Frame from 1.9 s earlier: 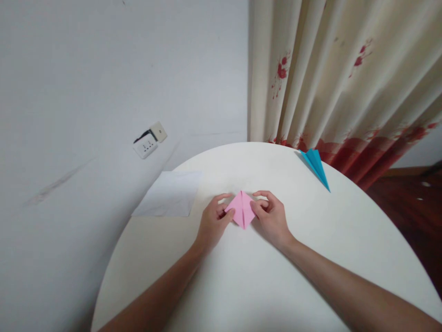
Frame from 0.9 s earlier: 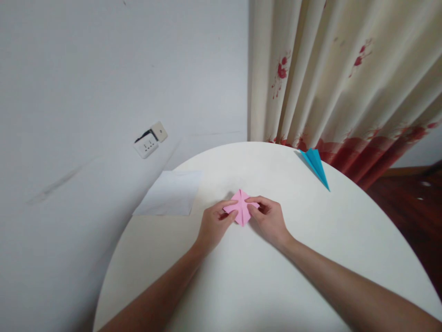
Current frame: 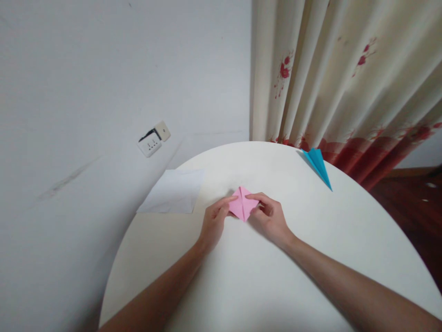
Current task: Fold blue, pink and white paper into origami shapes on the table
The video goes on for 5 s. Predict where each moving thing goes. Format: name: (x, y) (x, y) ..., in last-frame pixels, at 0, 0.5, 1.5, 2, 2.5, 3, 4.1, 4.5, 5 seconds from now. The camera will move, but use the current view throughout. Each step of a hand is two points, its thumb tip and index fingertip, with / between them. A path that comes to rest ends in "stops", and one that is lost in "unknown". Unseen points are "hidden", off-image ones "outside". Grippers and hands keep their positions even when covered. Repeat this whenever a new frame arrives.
pink origami paper: (242, 203) (243, 204) (244, 206) (243, 202) (243, 206) (244, 216) (243, 202) (248, 197) (247, 197)
left hand: (230, 204)/(238, 198) (234, 204)/(239, 198) (234, 205)/(238, 201) (236, 206)/(235, 199) (236, 206)/(237, 207) (246, 215)/(245, 220) (242, 208)/(241, 220) (238, 205)/(239, 215) (235, 200)/(240, 200)
right hand: (253, 211)/(246, 198) (252, 201)/(246, 200) (254, 200)/(249, 199) (250, 204)/(247, 196) (251, 203)/(248, 204) (248, 206)/(248, 214) (245, 207)/(247, 217) (252, 200)/(252, 210) (251, 201)/(252, 212)

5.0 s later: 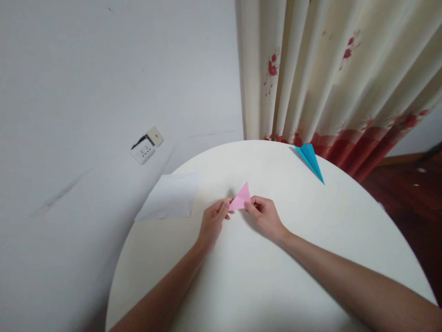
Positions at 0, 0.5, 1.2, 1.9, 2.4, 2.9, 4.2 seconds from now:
pink origami paper: (241, 198) (237, 210) (234, 222) (237, 220) (233, 218) (236, 217) (235, 214)
left hand: (230, 202)/(235, 201) (238, 210)/(238, 217) (234, 211)/(230, 224) (236, 213)/(233, 225) (234, 211)/(228, 226) (233, 211)/(232, 223) (231, 210)/(234, 222)
right hand: (245, 202)/(247, 212) (242, 210)/(249, 220) (237, 214)/(244, 225) (238, 210)/(242, 222) (238, 215)/(247, 226) stops

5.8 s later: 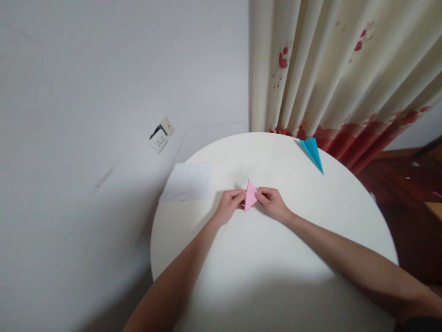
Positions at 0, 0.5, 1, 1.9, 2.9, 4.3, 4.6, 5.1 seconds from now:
left hand: (247, 193)/(253, 198) (247, 192)/(253, 198) (249, 193)/(252, 197) (252, 196)/(251, 188) (248, 195)/(251, 192) (252, 196)/(250, 190) (253, 196)/(252, 194) (252, 195)/(252, 194)
right hand: (254, 193)/(255, 202) (254, 192)/(254, 202) (255, 191)/(258, 202) (256, 190)/(256, 200) (256, 191)/(253, 192) (253, 194)/(261, 204) stops

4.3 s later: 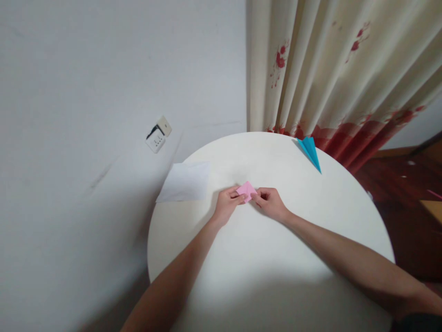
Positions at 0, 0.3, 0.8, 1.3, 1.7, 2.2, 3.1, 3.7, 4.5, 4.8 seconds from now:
pink origami paper: (247, 191) (246, 192) (246, 193) (245, 195) (248, 201) (250, 204) (250, 191) (248, 190) stops
left hand: (249, 195)/(247, 189) (250, 195)/(249, 194) (249, 195)/(249, 194) (246, 192)/(245, 200) (249, 196)/(247, 205) (252, 200)/(249, 194) (246, 194)/(246, 186) (243, 193)/(243, 188) (239, 189)/(240, 188) (239, 188)/(239, 187)
right hand: (251, 194)/(259, 203) (249, 194)/(258, 203) (250, 194)/(258, 203) (249, 197)/(255, 205) (250, 195)/(255, 203) (250, 195)/(253, 202) (257, 186)/(258, 195) (255, 189)/(255, 197) (254, 190)/(252, 197) (254, 190)/(251, 196)

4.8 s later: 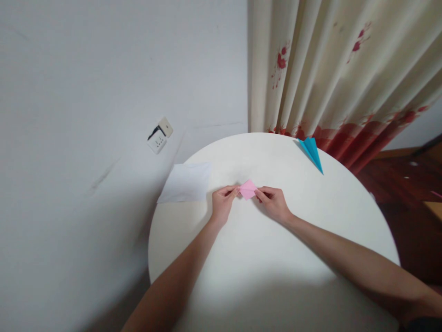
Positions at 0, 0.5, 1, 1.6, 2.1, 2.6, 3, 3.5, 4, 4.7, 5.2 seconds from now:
pink origami paper: (247, 189) (249, 190) (248, 192) (252, 193) (251, 199) (250, 197) (251, 201) (251, 205) (250, 206) (251, 203) (250, 206)
left hand: (240, 189)/(241, 188) (242, 190)/(242, 189) (245, 191)/(244, 191) (251, 194)/(250, 200) (253, 199)/(251, 204) (252, 197)/(251, 202) (251, 195)/(252, 199) (252, 197)/(251, 202) (251, 198)/(249, 202) (251, 196)/(251, 198) (252, 198)/(250, 202)

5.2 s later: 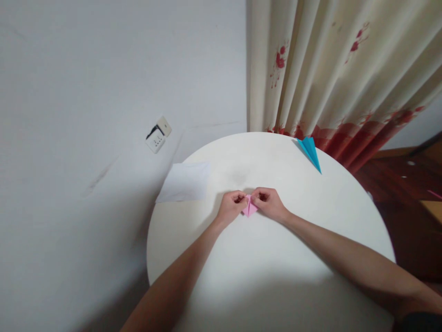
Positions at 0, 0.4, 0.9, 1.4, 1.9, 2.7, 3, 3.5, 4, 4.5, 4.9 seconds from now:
pink origami paper: (249, 207) (247, 198) (246, 185) (244, 189) (244, 190) (244, 194) (244, 193) (243, 195) (240, 193) (282, 154) (292, 151)
left hand: (251, 199)/(249, 202) (241, 190)/(240, 193) (229, 182)/(229, 184) (234, 184)/(235, 181) (245, 193)/(240, 184) (236, 196)/(240, 186) (235, 193)/(240, 188) (239, 189)/(237, 186) (226, 183)/(230, 182) stops
right hand: (250, 198)/(252, 202) (256, 191)/(255, 194) (264, 182)/(263, 184) (257, 187)/(256, 188) (247, 196)/(251, 189) (255, 193)/(253, 193) (255, 192)/(254, 192) (250, 198)/(248, 191) (251, 202)/(249, 204) (288, 161)/(286, 163) (297, 156)/(295, 158)

